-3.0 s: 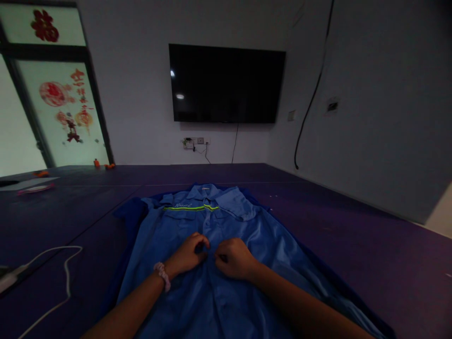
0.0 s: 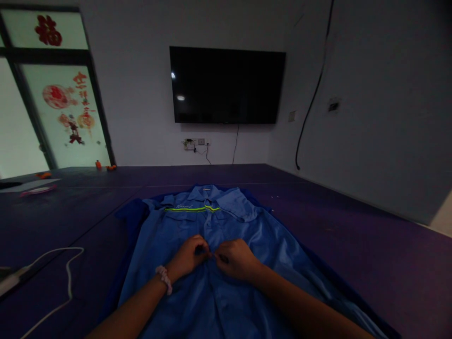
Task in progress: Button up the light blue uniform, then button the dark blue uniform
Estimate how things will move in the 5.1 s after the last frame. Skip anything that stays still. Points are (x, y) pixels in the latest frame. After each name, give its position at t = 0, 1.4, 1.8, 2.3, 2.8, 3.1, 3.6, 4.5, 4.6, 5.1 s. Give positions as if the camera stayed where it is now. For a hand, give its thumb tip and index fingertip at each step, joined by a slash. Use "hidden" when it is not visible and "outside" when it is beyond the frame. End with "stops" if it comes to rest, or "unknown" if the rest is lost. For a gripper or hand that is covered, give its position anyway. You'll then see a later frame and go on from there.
light blue uniform shirt: (215, 247) (215, 247) (215, 246) (218, 251) (219, 255) (221, 255) (219, 255) (219, 252) stops
left hand: (212, 256)/(210, 257) (209, 259)/(210, 255) (215, 262)/(210, 256) (223, 275)/(206, 280) (227, 325)/(232, 297) (229, 318)/(222, 307) (224, 308)/(229, 312) (215, 285)/(220, 289) (216, 284)/(219, 288) (214, 282)/(217, 280)
right hand: (218, 258)/(220, 263) (217, 254)/(212, 257) (216, 256)/(216, 256) (220, 251)/(222, 253) (221, 311)/(241, 307) (221, 316)/(237, 309) (241, 308)/(239, 307) (227, 279)/(228, 277) stops

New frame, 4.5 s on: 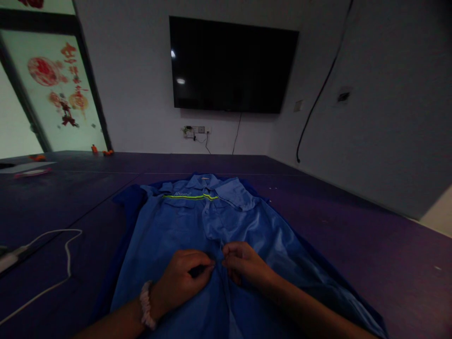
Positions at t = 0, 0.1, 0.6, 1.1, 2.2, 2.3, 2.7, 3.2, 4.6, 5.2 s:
left hand: (211, 269)/(216, 273) (212, 268)/(215, 271) (211, 266)/(214, 264) (211, 265)/(214, 259) (208, 270)/(214, 265) (208, 270)/(214, 266) (208, 267)/(213, 262) (208, 267)/(214, 260) (210, 271)/(214, 267) (206, 272)/(211, 272)
right hand: (223, 263)/(224, 262) (223, 264)/(223, 262) (222, 264)/(222, 262) (223, 256)/(222, 265) (221, 263)/(219, 263) (221, 264)/(219, 262) (218, 265)/(217, 262) (218, 262)/(217, 265) (216, 266)/(216, 270) (214, 265)/(216, 269)

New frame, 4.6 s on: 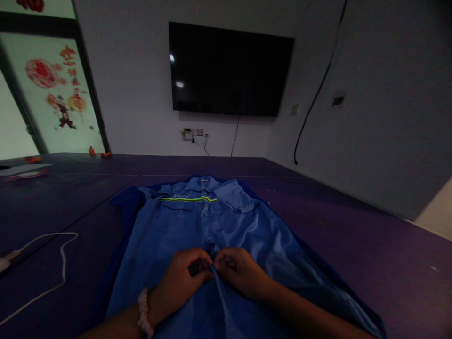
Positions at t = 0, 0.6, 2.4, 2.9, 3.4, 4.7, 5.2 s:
light blue uniform shirt: (215, 239) (215, 240) (217, 249) (215, 246) (215, 247) (217, 248) (216, 244)

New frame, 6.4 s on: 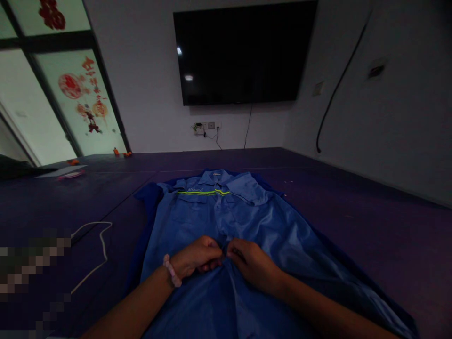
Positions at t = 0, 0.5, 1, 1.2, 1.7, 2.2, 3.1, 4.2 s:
light blue uniform shirt: (227, 234) (228, 234) (228, 234) (228, 235) (228, 236) (226, 233) (232, 243) (231, 253)
left hand: (222, 256)/(219, 263) (223, 256)/(221, 263) (224, 263)/(222, 268) (229, 266)/(222, 268) (231, 275)/(222, 272) (224, 234)/(215, 253) (232, 313)/(223, 314) outside
right hand: (230, 254)/(227, 259) (231, 259)/(230, 263) (229, 260)/(230, 263) (229, 258)/(233, 264) (232, 261)/(235, 267) (228, 255)/(233, 261) (244, 297)/(261, 304) outside

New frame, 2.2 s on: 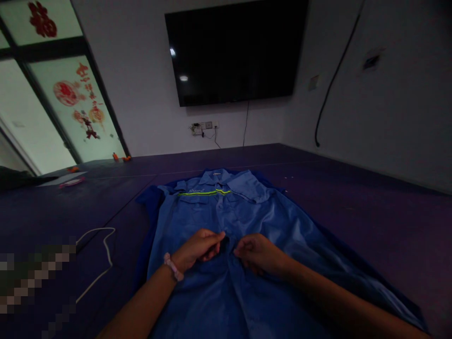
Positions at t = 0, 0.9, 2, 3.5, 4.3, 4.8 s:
light blue uniform shirt: (229, 233) (235, 243) (234, 253) (238, 246) stops
left hand: (227, 233)/(219, 254) (239, 313)/(230, 315) outside outside outside outside
right hand: (232, 255)/(238, 260) (250, 296)/(267, 302) outside (255, 333)/(259, 336) (255, 335)/outside (254, 334)/outside

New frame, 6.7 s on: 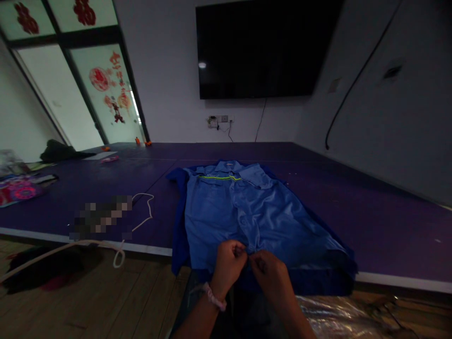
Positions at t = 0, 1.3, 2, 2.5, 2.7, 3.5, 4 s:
left hand: (244, 255)/(247, 253) (244, 255)/(246, 251) (244, 258)/(246, 253) (250, 253)/(248, 263) (249, 254)/(248, 263) (247, 256)/(247, 257) (247, 257)/(247, 261)
right hand: (253, 258)/(250, 265) (252, 258)/(251, 264) (256, 265)/(251, 266) (257, 262)/(252, 260) (257, 261)/(253, 264) (261, 259)/(257, 263) (264, 264)/(255, 268)

